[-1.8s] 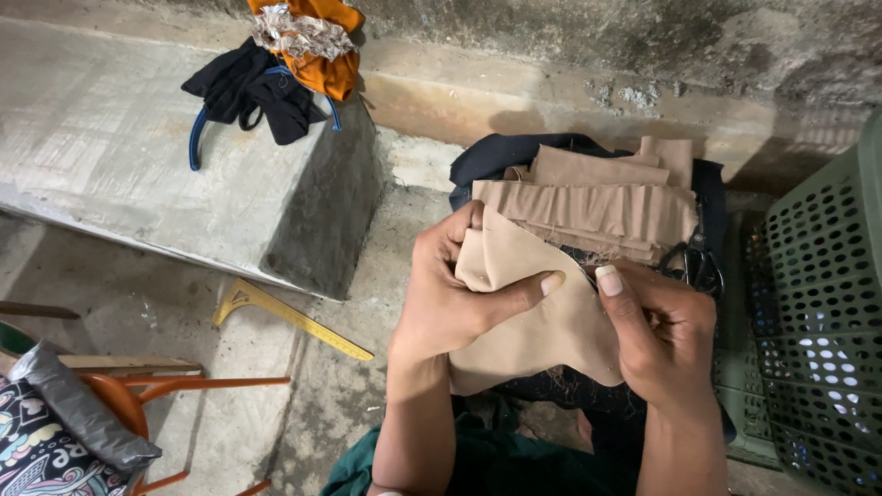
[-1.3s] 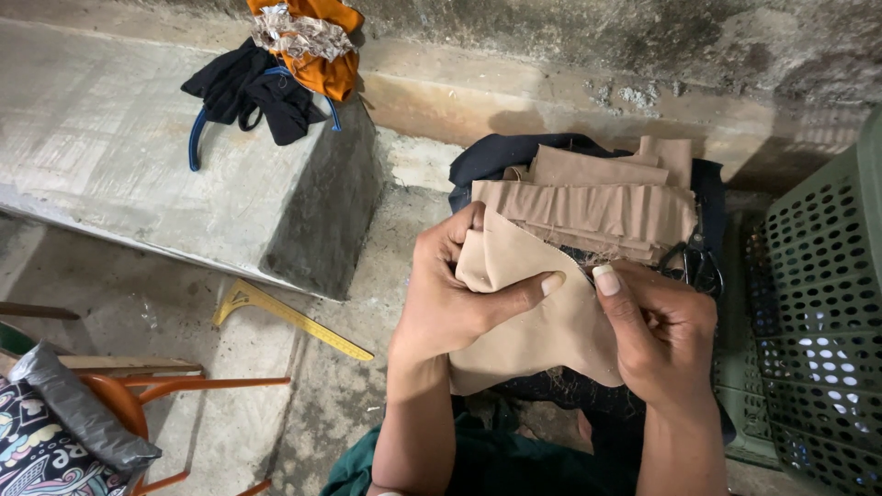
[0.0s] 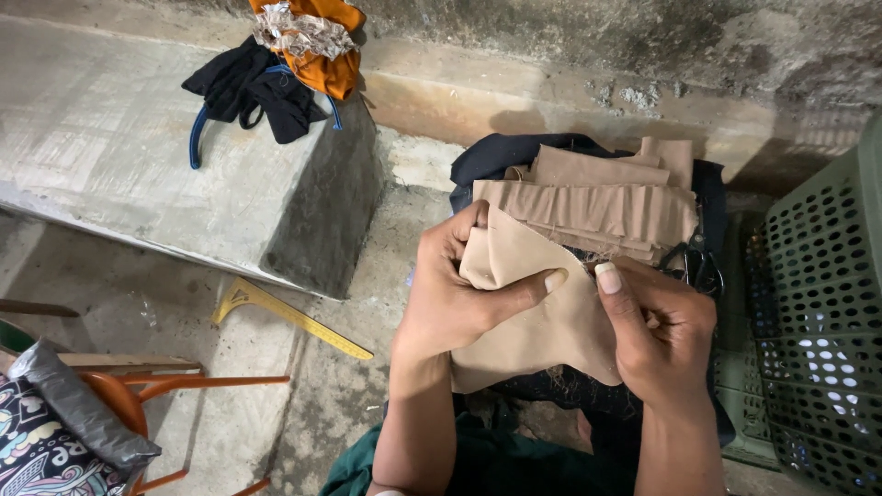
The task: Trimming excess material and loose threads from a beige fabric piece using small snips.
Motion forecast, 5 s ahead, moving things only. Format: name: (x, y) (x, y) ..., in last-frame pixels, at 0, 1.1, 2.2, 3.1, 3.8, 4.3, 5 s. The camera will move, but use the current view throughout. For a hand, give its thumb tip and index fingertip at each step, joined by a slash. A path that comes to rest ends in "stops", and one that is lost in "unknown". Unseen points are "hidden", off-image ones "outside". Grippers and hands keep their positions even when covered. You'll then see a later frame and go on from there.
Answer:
small dark thread snips: (594, 273) (593, 271) (603, 270) (626, 293) (593, 277) stops
left hand: (555, 278)/(499, 266) (558, 280)/(509, 262) (564, 290)/(532, 260) (555, 281)/(491, 268) (553, 284)/(495, 264) (561, 291)/(484, 269) (562, 289)/(486, 269)
right hand: (602, 272)/(636, 336) (600, 271)/(630, 336) (611, 281)/(588, 284) (586, 284)/(597, 305) (607, 283)/(640, 340) stops

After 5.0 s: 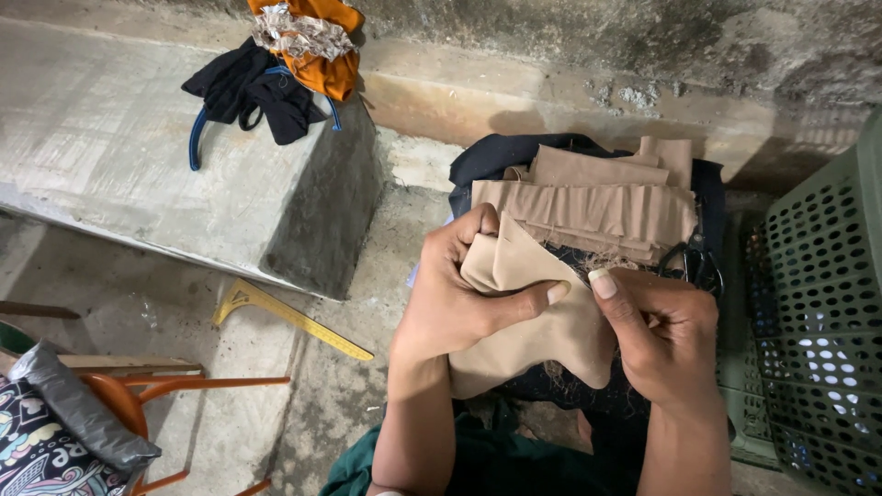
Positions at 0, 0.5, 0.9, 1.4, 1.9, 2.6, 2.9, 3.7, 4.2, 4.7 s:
left hand: (560, 289)/(483, 269) (559, 290)/(484, 268) (558, 290)/(484, 269) (560, 290)/(484, 270) (562, 290)/(484, 270) (561, 290)/(487, 269) (562, 290)/(487, 270) (562, 291)/(489, 271) (563, 291)/(490, 271) (565, 295)/(505, 271)

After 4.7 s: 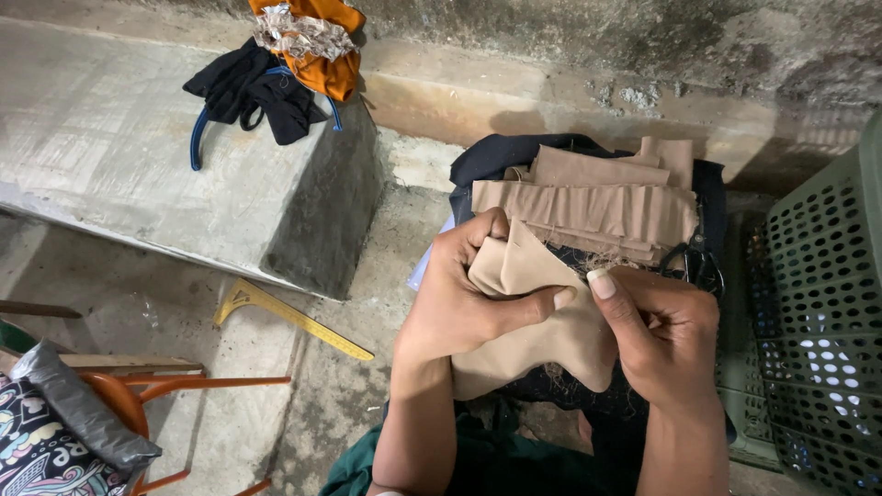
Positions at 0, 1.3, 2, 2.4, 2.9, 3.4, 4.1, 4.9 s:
beige fabric piece: (540, 324) (548, 318) (540, 298) (544, 315) (532, 300) (526, 289) stops
small dark thread snips: (586, 278) (623, 292) (629, 288) (630, 290) (640, 288) (626, 294) (585, 272) (583, 273)
left hand: (566, 295)/(506, 270) (564, 279)/(516, 266) (525, 243)/(521, 220) (563, 271)/(572, 238) (566, 284)/(542, 242) (557, 290)/(519, 241) (560, 283)/(523, 235) (563, 282)/(523, 245)
right hand: (597, 281)/(636, 342) (587, 283)/(594, 309) (596, 289)/(598, 303) (594, 293)/(594, 309) (588, 278)/(578, 278) (634, 287)/(617, 310) (593, 276)/(615, 332) (592, 274)/(611, 333)

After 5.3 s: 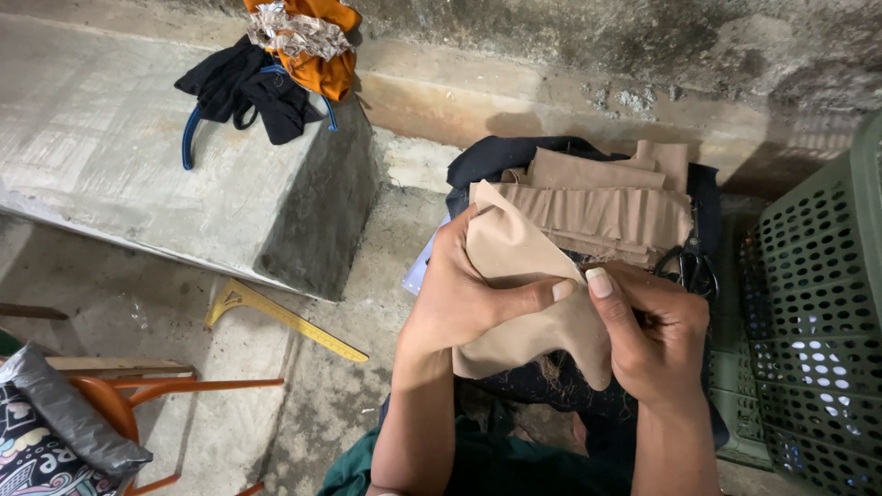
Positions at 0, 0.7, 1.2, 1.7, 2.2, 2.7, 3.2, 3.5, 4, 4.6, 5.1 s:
left hand: (566, 286)/(525, 249) (567, 285)/(524, 246) (568, 283)/(529, 244) (570, 294)/(539, 243) (574, 296)/(541, 249) (575, 297)/(546, 251) (576, 298)/(545, 249) (577, 299)/(548, 251) stops

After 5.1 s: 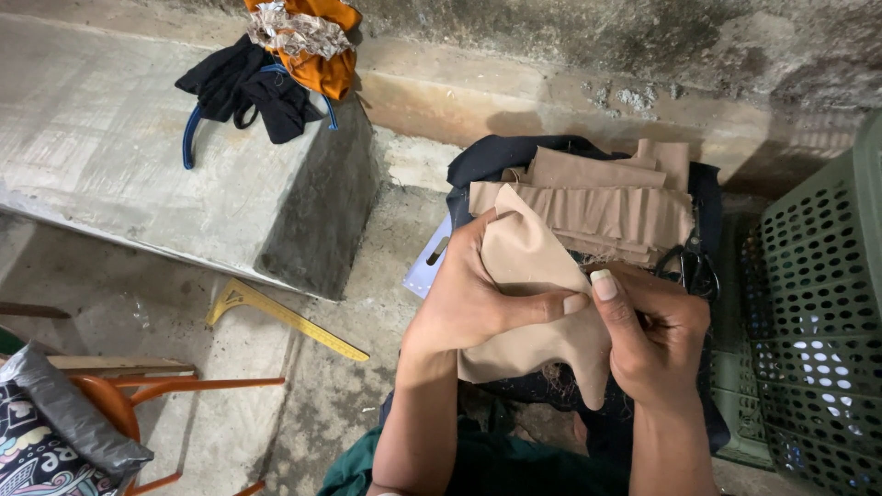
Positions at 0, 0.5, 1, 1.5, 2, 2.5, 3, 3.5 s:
beige fabric piece: (542, 296) (544, 297) (547, 309) (548, 314) (545, 319) (540, 317) stops
small dark thread snips: (590, 277) (595, 279) (636, 298) (642, 316) (647, 316) (642, 300) (602, 287) (588, 282)
left hand: (576, 302)/(555, 254) (575, 302)/(551, 255) (566, 263)/(555, 252) (553, 259)/(560, 197) (569, 277)/(579, 259) (564, 277)/(513, 263) (558, 282)/(478, 259) (561, 286)/(490, 250)
right hand: (600, 278)/(613, 336) (601, 288)/(607, 322) (595, 287)/(603, 284) (592, 297)/(595, 297) (590, 288)/(594, 294) (584, 277)/(582, 280) (633, 290)/(620, 339) (597, 285)/(588, 324)

